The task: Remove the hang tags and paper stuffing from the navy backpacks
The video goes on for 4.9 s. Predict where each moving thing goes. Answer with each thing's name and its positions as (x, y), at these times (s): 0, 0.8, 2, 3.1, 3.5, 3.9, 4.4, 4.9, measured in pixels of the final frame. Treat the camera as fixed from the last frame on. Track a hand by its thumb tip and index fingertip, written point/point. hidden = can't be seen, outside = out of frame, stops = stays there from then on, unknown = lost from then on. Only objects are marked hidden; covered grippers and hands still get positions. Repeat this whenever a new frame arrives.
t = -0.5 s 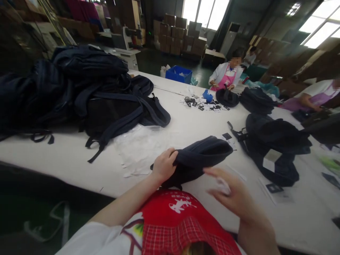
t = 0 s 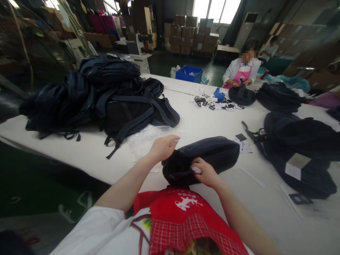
crumpled white paper wad: (197, 169) (196, 159) (235, 146) (223, 179) hidden hidden hidden hidden
navy backpack: (202, 160) (201, 165) (197, 172) (204, 181) (203, 187) (203, 192) (200, 189) (204, 186)
left hand: (177, 143)/(180, 139) (190, 169)/(185, 163) (204, 163)/(193, 166) (215, 169)/(212, 176) (216, 177)/(211, 185) (219, 186)/(211, 193) (214, 187)/(207, 194) (211, 176)/(206, 182)
right hand: (196, 173)/(191, 172) (194, 159)/(193, 161) (236, 148)/(234, 147) (223, 169)/(221, 171) unknown

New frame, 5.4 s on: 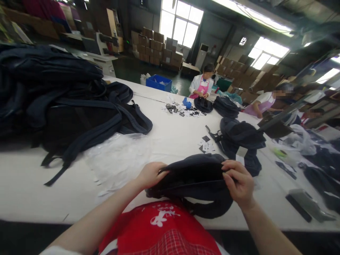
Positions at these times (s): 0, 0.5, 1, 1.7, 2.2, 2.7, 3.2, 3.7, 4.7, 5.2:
navy backpack: (191, 181) (166, 188) (161, 194) (164, 178) (167, 160) (168, 160) (170, 161) (173, 160) (137, 145) (138, 135)
left hand: (169, 171)/(168, 169) (181, 167)/(186, 164) (171, 174)/(167, 175) (132, 191)/(128, 195) (132, 191)/(132, 187) (146, 177)/(143, 169) (144, 177)/(142, 168) (131, 182)/(126, 177) unknown
right hand: (224, 175)/(225, 180) (176, 189)/(173, 193) (182, 165)/(181, 166) (185, 146)/(185, 152) (186, 125)/(186, 132) (186, 142)/(192, 132) (184, 165)/(185, 157) (188, 164)/(188, 159) (167, 161)/(167, 159) (144, 164)/(148, 161)

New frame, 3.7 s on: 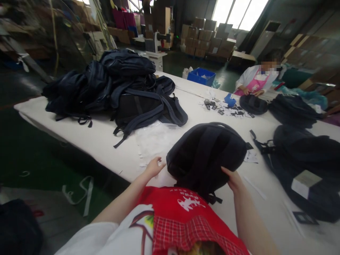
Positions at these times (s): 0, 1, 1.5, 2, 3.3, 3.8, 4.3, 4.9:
navy backpack: (205, 157) (175, 134) (177, 125) (178, 151) (174, 158) (175, 153) (177, 149) (177, 159)
black and white hang tags: hidden (246, 155) (246, 155) (246, 155) (246, 155) (239, 152) (241, 152) (224, 174)
right hand: (221, 167)/(222, 161) (202, 157)/(202, 154) (179, 152)/(182, 151) (213, 177)/(213, 176) (251, 158)/(250, 159) (238, 152)/(238, 152) (250, 144)/(250, 147) (236, 157)/(234, 159)

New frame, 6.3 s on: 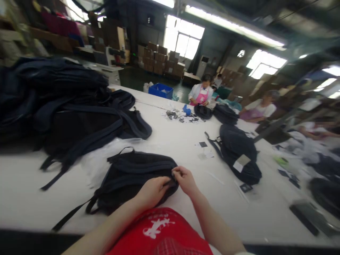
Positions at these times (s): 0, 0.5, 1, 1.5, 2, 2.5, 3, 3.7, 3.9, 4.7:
navy backpack: (135, 181) (135, 181) (135, 181) (135, 181) (135, 181) (144, 175) (145, 169) (128, 179) (127, 180) (156, 156)
black and white hang tags: (171, 181) (169, 181) (172, 181) (156, 187) (175, 163) (186, 187) (182, 166) (156, 165) (159, 166) (168, 168)
left hand: (168, 185)/(171, 187) (162, 186)/(167, 186) (164, 187)/(169, 180) (161, 182)/(161, 179) (154, 162)/(152, 157) (163, 183)/(163, 181) (168, 173)/(166, 168) (146, 156)/(146, 152) (148, 162)/(151, 158) unknown
right hand: (173, 171)/(172, 171) (168, 172)/(168, 173) (179, 166)/(176, 171) (180, 176)/(175, 174) (188, 156)/(184, 147) (180, 176)/(182, 179) (176, 159)/(178, 165) (155, 156)/(152, 159) (152, 162)/(147, 157) (152, 176)/(158, 160)

